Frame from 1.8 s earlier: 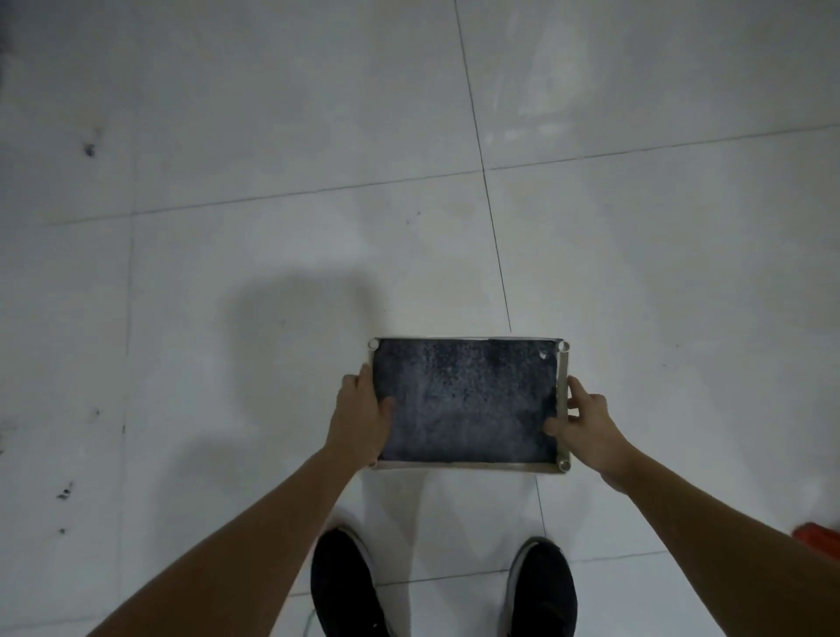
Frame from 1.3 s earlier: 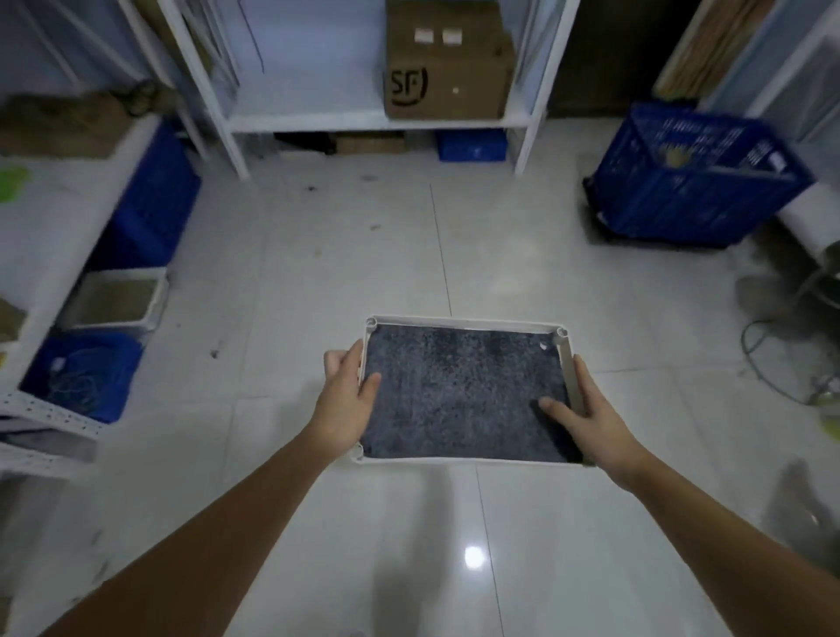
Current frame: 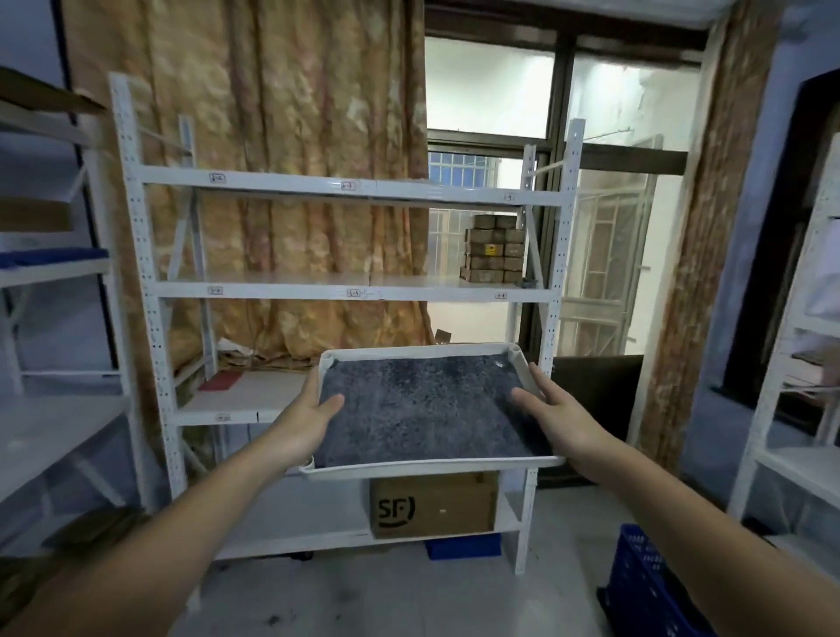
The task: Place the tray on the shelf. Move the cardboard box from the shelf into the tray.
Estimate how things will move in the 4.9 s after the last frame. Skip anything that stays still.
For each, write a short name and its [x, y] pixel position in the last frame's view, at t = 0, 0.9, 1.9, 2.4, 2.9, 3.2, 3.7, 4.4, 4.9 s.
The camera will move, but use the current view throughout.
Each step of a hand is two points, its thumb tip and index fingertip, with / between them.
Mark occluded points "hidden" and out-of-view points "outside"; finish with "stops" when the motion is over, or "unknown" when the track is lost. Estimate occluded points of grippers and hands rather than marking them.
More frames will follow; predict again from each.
white tray with dark liner: [428, 410] [387, 307] [337, 281] stops
left hand: [343, 384]/[325, 353] [347, 282]/[337, 273] [309, 261]/[306, 261] [328, 254]/[327, 248] [439, 257]/[442, 251] [467, 253]/[470, 247] [472, 223]/[471, 216] [483, 216]/[478, 216] [482, 218]/[475, 217]
right hand: [510, 389]/[523, 358] [424, 278]/[429, 271] [362, 263]/[367, 269] [376, 260]/[379, 256] [459, 264]/[461, 262] [492, 256]/[494, 258] [493, 227]/[493, 227] [482, 224]/[487, 218] [484, 224]/[489, 215]

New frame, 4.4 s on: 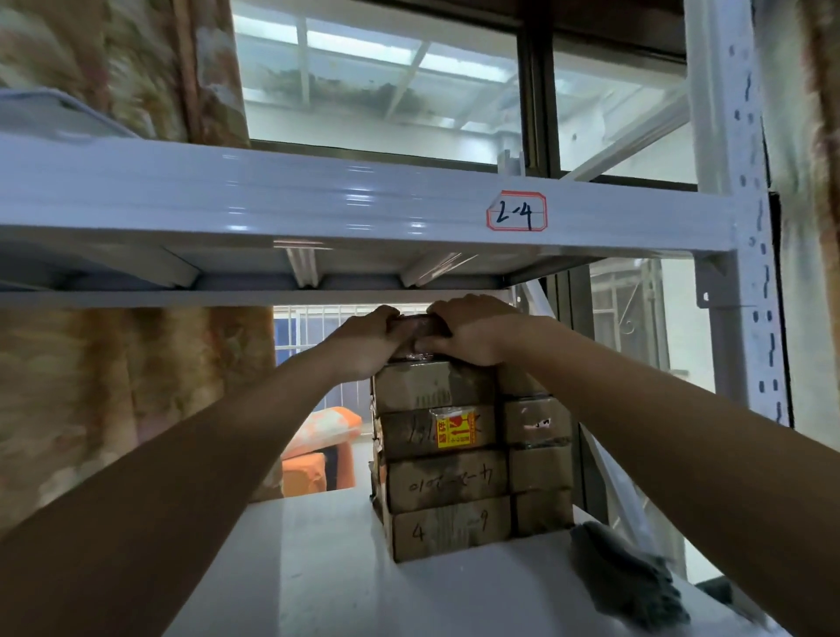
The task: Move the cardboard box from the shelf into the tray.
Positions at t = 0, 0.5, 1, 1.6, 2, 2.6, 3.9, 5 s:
small cardboard box with white and yellow labels: [415, 338] [420, 340] [417, 338] [416, 341] [417, 331] [382, 329] outside outside
left hand: [418, 318]/[403, 318] [413, 323]/[395, 320] [402, 325]/[387, 322] [401, 329]/[384, 324] [402, 324]/[388, 314] [361, 321]/[356, 298] outside outside
right hand: [416, 344]/[432, 322] [423, 343]/[435, 312] [423, 339]/[453, 334] [418, 339]/[428, 307] [419, 329]/[425, 313] [387, 334]/[397, 310] outside outside

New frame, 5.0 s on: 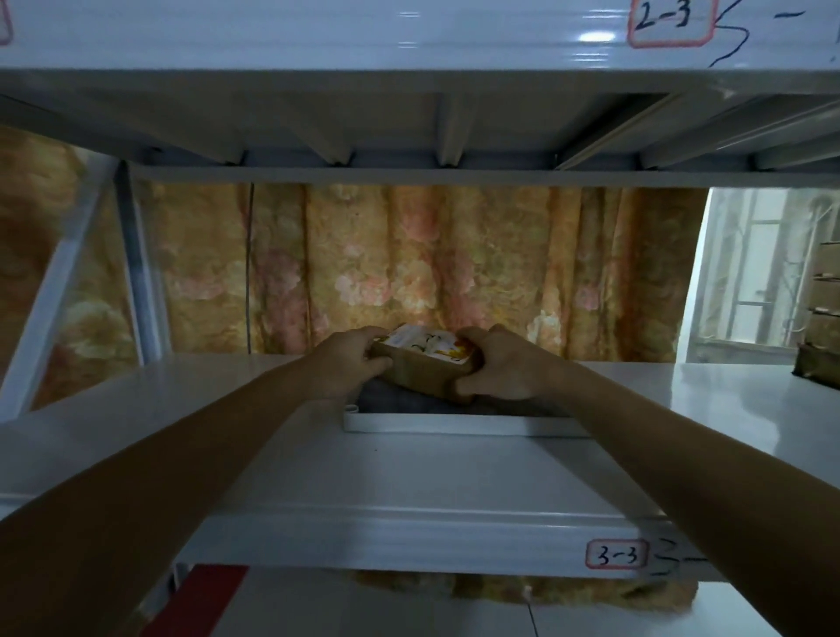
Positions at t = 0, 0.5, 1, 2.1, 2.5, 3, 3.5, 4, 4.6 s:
small cardboard box with white label: hidden hidden outside outside outside outside outside outside [620, 406]
left hand: [392, 359]/[394, 330] [379, 363]/[381, 343] [625, 355]/[616, 338] outside outside outside outside outside [645, 446]/[599, 365]
right hand: [452, 388]/[453, 340] [445, 382]/[441, 345] [665, 376]/[653, 349] outside outside outside outside outside [664, 436]/[630, 356]

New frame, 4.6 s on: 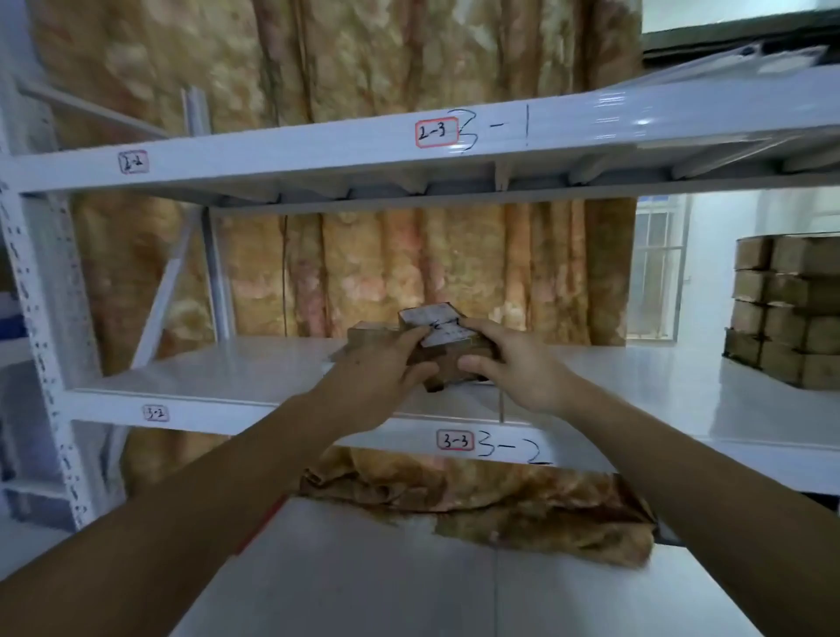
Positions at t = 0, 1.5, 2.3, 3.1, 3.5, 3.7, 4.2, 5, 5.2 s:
small cardboard box with white label: [445, 345] [398, 350] [357, 349] stops
small taped cardboard box: [807, 255] [807, 255] [807, 255] [807, 255] [807, 255] [807, 255] outside outside outside
left hand: [436, 361]/[432, 321] [343, 334]/[342, 317] [368, 336]/[372, 320] outside outside/[831, 236] outside/[819, 222] outside/[820, 239] outside/[833, 224] outside/[837, 215]
right hand: [460, 360]/[461, 318] [385, 348]/[389, 325] [420, 335]/[429, 307] outside outside outside outside outside outside

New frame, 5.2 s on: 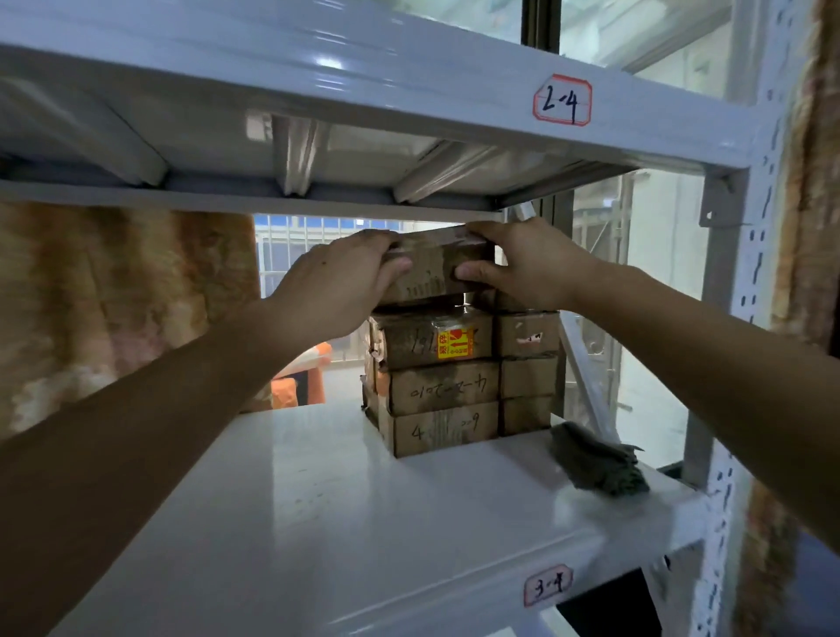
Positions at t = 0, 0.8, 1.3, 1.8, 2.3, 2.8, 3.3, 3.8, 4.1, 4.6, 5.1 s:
small taped cardboard box: [433, 265] [35, 438] outside outside outside outside outside outside stops
left hand: [407, 257]/[402, 249] outside outside outside outside outside outside outside/[72, 463] [316, 525]/[334, 479] [481, 348]/[463, 346] [480, 280]/[476, 278]
right hand: [461, 262]/[463, 227] [22, 465]/[91, 376] outside outside outside outside outside [114, 547]/[155, 466] [463, 554]/[460, 494] [565, 351]/[553, 314] [486, 289]/[516, 250]

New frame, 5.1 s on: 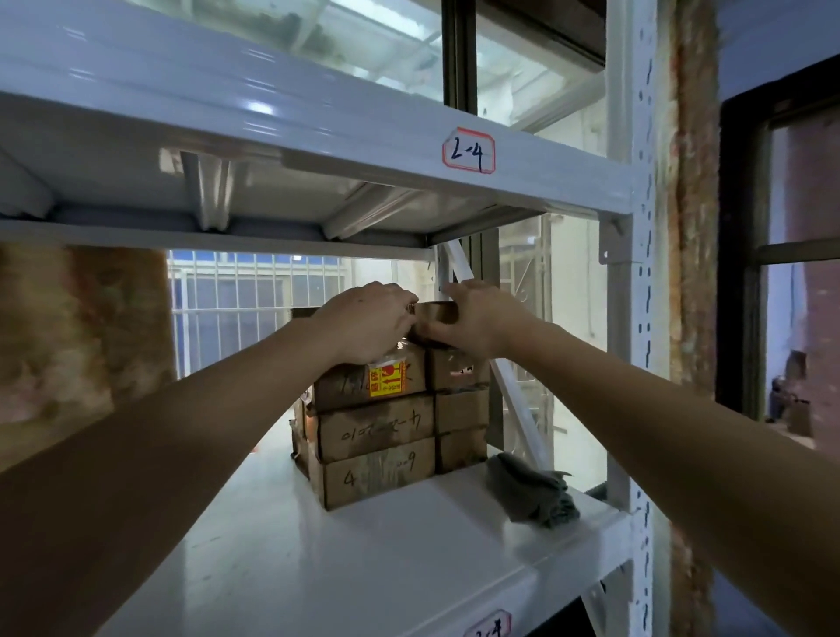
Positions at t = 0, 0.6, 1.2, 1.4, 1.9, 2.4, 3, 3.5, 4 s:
small cardboard box with printed stripes: [437, 320] [454, 309] [410, 361] [266, 418] hidden hidden outside outside hidden
left hand: [410, 315]/[406, 312] [439, 329]/[427, 289] [408, 393]/[371, 306] [248, 468]/[182, 344] unknown
right hand: [415, 323]/[444, 285] [458, 322]/[467, 290] [430, 380]/[438, 295] [282, 457]/[307, 340] unknown

